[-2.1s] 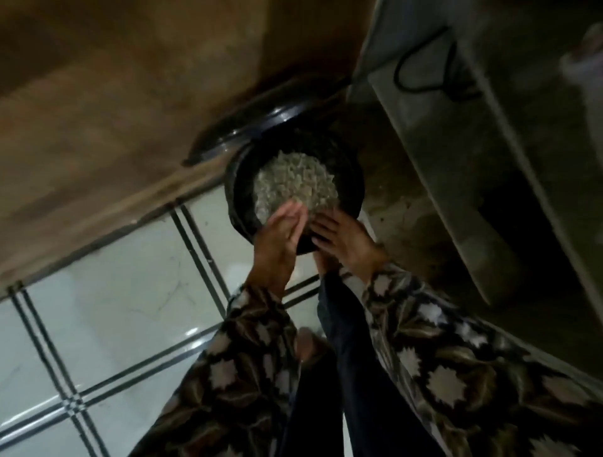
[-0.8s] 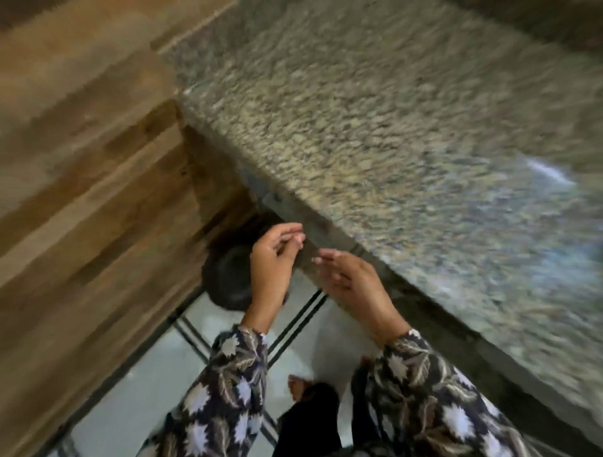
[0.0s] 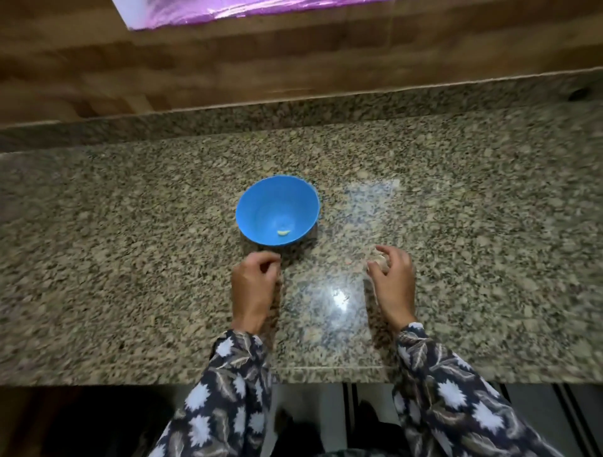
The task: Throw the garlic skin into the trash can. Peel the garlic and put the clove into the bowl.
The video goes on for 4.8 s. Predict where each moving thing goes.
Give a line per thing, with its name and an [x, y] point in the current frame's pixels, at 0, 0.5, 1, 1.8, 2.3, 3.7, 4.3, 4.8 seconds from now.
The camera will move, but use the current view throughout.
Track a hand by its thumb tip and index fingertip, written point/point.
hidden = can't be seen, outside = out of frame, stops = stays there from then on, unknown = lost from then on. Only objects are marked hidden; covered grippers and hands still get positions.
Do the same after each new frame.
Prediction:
garlic bulb: [384, 264] [369, 264] [329, 272] [335, 283] [338, 286] [380, 273] stops
small garlic clove: hidden hidden hidden hidden [328, 279] hidden hidden [324, 296]
left hand: [275, 261]/[279, 254] [270, 204]/[274, 198] [325, 274]/[330, 262] [334, 286]/[334, 277] [329, 280]/[332, 284] [319, 296]/[317, 297] [318, 299]/[326, 294] [319, 290]/[322, 297]
right hand: [370, 258]/[373, 245] [362, 264]/[368, 251] [341, 268]/[332, 262] [334, 282]/[333, 268] [339, 285]/[337, 274] [324, 302]/[332, 273] [327, 298]/[322, 282] [326, 297]/[324, 293]

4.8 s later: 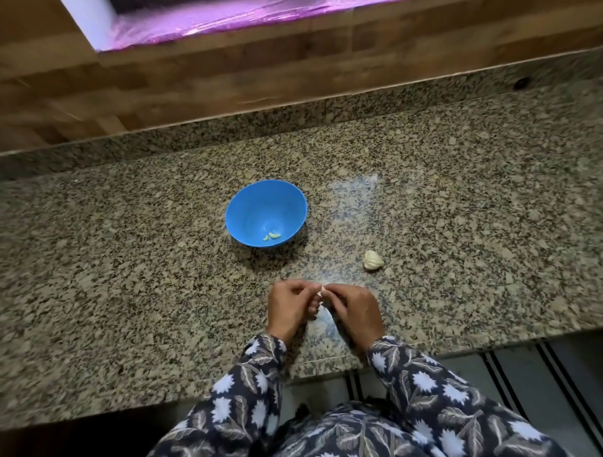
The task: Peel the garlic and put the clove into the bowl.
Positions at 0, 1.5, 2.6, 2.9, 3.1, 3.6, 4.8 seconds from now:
small garlic clove: [322, 290] [324, 286] [315, 283] [315, 286] [314, 287] [318, 287] [264, 286]
left hand: [317, 285]/[321, 291] [320, 289]/[321, 272] [310, 284]/[314, 278] [311, 286]/[315, 280] [311, 285]/[315, 280] [321, 287]/[316, 280] [336, 289]/[329, 263]
right hand: [324, 291]/[322, 287] [330, 288]/[322, 294] [321, 286]/[319, 276] [318, 287]/[317, 281] [317, 286]/[316, 282] [318, 286]/[317, 283] [370, 288]/[365, 280]

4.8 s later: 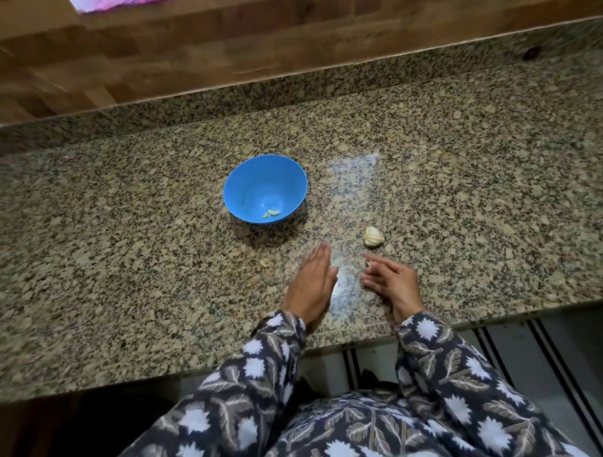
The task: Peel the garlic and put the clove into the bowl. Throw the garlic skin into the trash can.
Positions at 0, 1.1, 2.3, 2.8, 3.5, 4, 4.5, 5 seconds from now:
garlic skin pieces: [367, 262] [178, 342] outside outside hidden hidden hidden hidden
left hand: [336, 265]/[330, 239] [119, 397]/[109, 392] outside outside outside outside [73, 383]/[76, 371] [268, 257]/[270, 252]
right hand: [371, 265]/[366, 257] [183, 349]/[171, 339] outside outside/[99, 456] outside outside [93, 362]/[83, 366] [359, 234]/[352, 230]

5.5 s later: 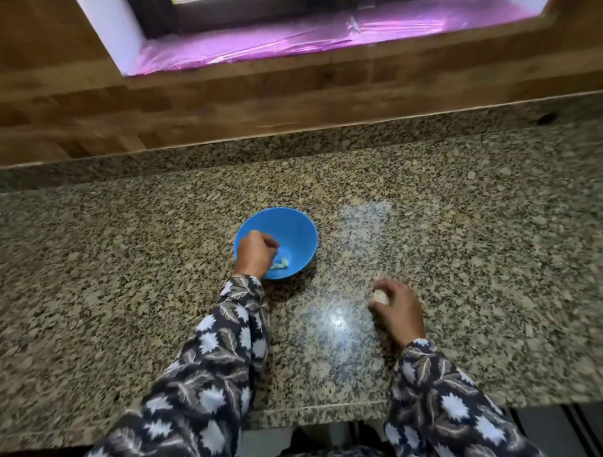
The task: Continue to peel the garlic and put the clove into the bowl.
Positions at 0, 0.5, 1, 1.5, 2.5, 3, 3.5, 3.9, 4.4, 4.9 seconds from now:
garlic bulb: [381, 298] [338, 308] [333, 309] [335, 315] [376, 310] stops
small garlic clove: hidden hidden hidden [326, 316] hidden hidden [321, 327] stops
left hand: [273, 249]/[275, 247] [339, 314]/[338, 301] [335, 312]/[335, 305] [326, 317]/[330, 315] [316, 332]/[317, 335] [322, 330]/[324, 331] [318, 325]/[320, 327] [315, 320]/[318, 321] [317, 322]/[319, 322] [318, 332]/[318, 317]
right hand: [369, 302]/[373, 286] [338, 305]/[336, 297] [333, 311]/[331, 296] [335, 312]/[334, 298] [321, 337]/[324, 307] [326, 333]/[321, 311] [324, 329]/[320, 322] [323, 327]/[322, 319] [326, 328]/[321, 324] [323, 329]/[317, 333]

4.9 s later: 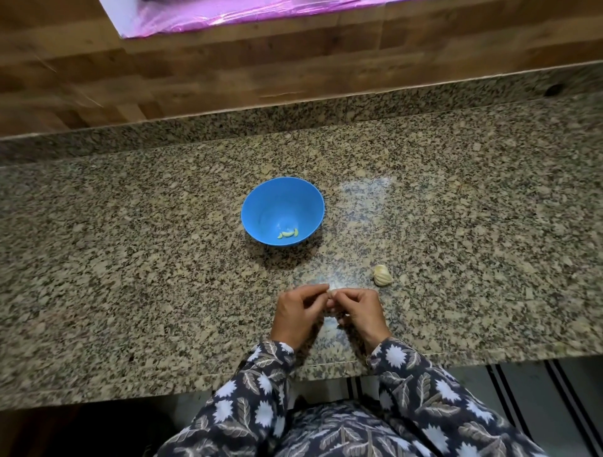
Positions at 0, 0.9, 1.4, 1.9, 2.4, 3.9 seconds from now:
right hand: [331, 293]/[324, 297] [327, 289]/[328, 284] [331, 290]/[329, 287] stops

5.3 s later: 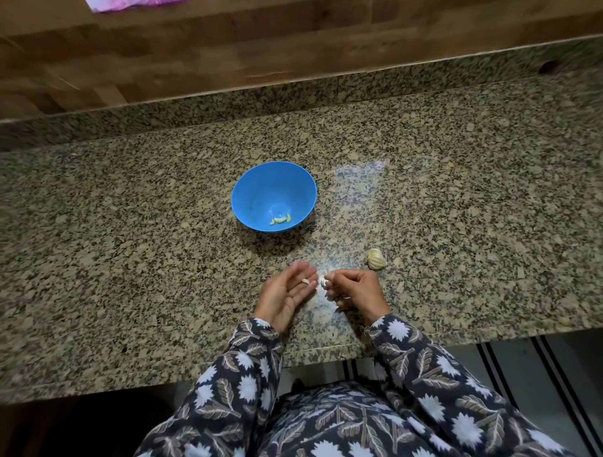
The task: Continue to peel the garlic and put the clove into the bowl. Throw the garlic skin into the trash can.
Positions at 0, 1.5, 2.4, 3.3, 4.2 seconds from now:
garlic skin pieces: [323, 281] hidden outside outside hidden
left hand: [297, 264]/[308, 265] [226, 335]/[227, 327] outside outside outside
right hand: [330, 276]/[325, 280] [310, 297]/[307, 316] outside outside outside

